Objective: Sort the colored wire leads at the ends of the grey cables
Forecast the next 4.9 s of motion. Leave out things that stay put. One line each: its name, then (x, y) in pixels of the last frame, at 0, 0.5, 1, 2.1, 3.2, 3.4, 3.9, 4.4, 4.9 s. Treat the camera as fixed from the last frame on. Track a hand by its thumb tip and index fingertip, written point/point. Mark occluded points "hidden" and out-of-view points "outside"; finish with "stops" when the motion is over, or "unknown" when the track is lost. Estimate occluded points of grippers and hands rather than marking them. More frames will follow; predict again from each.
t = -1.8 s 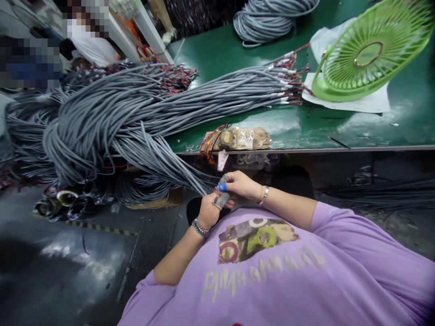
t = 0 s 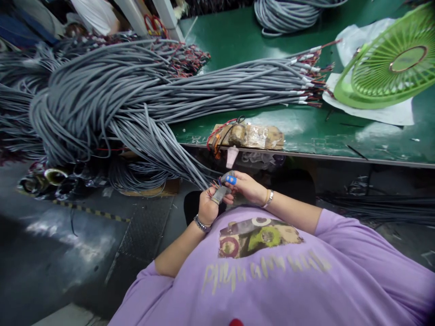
left hand: (226, 188)/(226, 199) (223, 185)/(227, 197) (223, 188)/(224, 200) (217, 185)/(222, 192) (229, 180)/(232, 186) (230, 176)/(232, 184) stops
right hand: (227, 178)/(227, 182) (221, 183)/(226, 184) (217, 184)/(225, 184) (220, 186)/(225, 184) (235, 147)/(228, 160) (235, 149)/(228, 160) (236, 143)/(228, 156) stops

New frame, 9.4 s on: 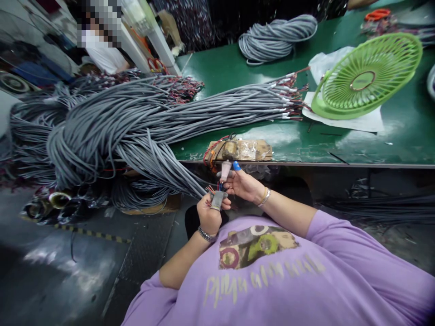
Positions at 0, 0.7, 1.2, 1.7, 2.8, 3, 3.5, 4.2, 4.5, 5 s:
left hand: (219, 193)/(223, 196) (232, 196)/(233, 203) (228, 194)/(231, 201) (229, 195)/(232, 201) (223, 186)/(228, 191) (224, 190)/(228, 193) (232, 195)/(234, 203) (222, 186)/(226, 190) (225, 185)/(229, 189) (226, 196)/(230, 198)
right hand: (232, 161)/(222, 176) (222, 192)/(227, 192) (222, 190)/(226, 190) (224, 190)/(228, 190) (232, 161)/(227, 174) (230, 169)/(229, 178) (224, 191)/(227, 190) (231, 157)/(220, 171) (228, 158)/(221, 170) (229, 187)/(231, 189)

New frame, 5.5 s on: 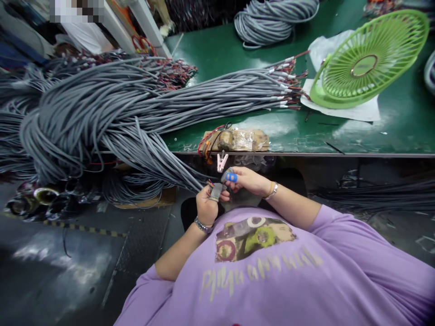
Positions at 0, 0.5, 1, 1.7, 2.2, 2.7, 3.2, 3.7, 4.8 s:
left hand: (219, 186)/(222, 190) (227, 190)/(226, 198) (216, 186)/(219, 194) (213, 183)/(219, 187) (224, 186)/(227, 194) (219, 178)/(225, 184) (223, 177)/(227, 184) (218, 179)/(224, 185) (217, 181)/(223, 186)
right hand: (223, 179)/(227, 182) (220, 185)/(222, 185) (223, 175)/(228, 179) (225, 167)/(226, 173) (217, 182)/(223, 183) (226, 149)/(218, 164) (226, 146)/(217, 160) (223, 155)/(218, 164) (230, 147)/(219, 162)

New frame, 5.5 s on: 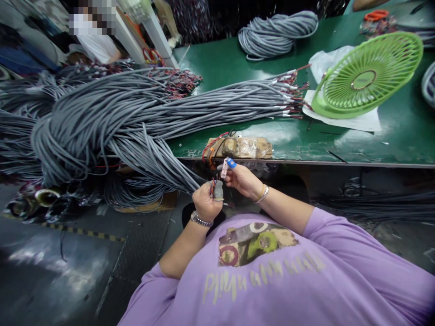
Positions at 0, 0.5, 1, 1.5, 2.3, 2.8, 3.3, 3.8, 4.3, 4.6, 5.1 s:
bunch of grey cables with colored leads: (160, 161) (158, 161) (158, 162) (159, 167) (159, 179) (158, 174) (161, 171) (157, 172) (159, 166) stops
left hand: (218, 186)/(218, 188) (222, 187)/(220, 191) (222, 191)/(220, 196) (216, 191)/(220, 200) (224, 200)/(222, 193) (231, 206)/(231, 208) (227, 194)/(229, 200) (218, 193)/(223, 201) (223, 193)/(227, 204) stops
right hand: (226, 159)/(222, 171) (229, 154)/(221, 169) (237, 154)/(226, 168) (238, 161)/(236, 172) (224, 210)/(222, 199) (230, 202)/(233, 197) (226, 190)/(231, 191) (219, 190)/(225, 191) (219, 189)/(224, 191) (220, 188)/(226, 189) (221, 189)/(222, 188)

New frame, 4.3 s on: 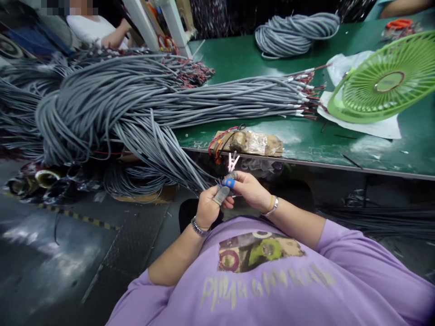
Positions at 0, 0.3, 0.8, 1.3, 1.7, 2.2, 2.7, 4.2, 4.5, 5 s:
left hand: (228, 187)/(230, 199) (226, 186)/(230, 197) (227, 188)/(228, 200) (227, 190)/(229, 203) (223, 189)/(225, 197) (227, 182)/(230, 194) (232, 178)/(232, 190) (231, 178)/(232, 190) stops
right hand: (225, 181)/(229, 185) (225, 181)/(231, 184) (226, 183)/(227, 182) (224, 185)/(226, 179) (236, 171)/(233, 174) (237, 151)/(227, 162) (237, 146)/(229, 159) (236, 149)/(228, 160) (240, 148)/(225, 159) (237, 153)/(227, 162)

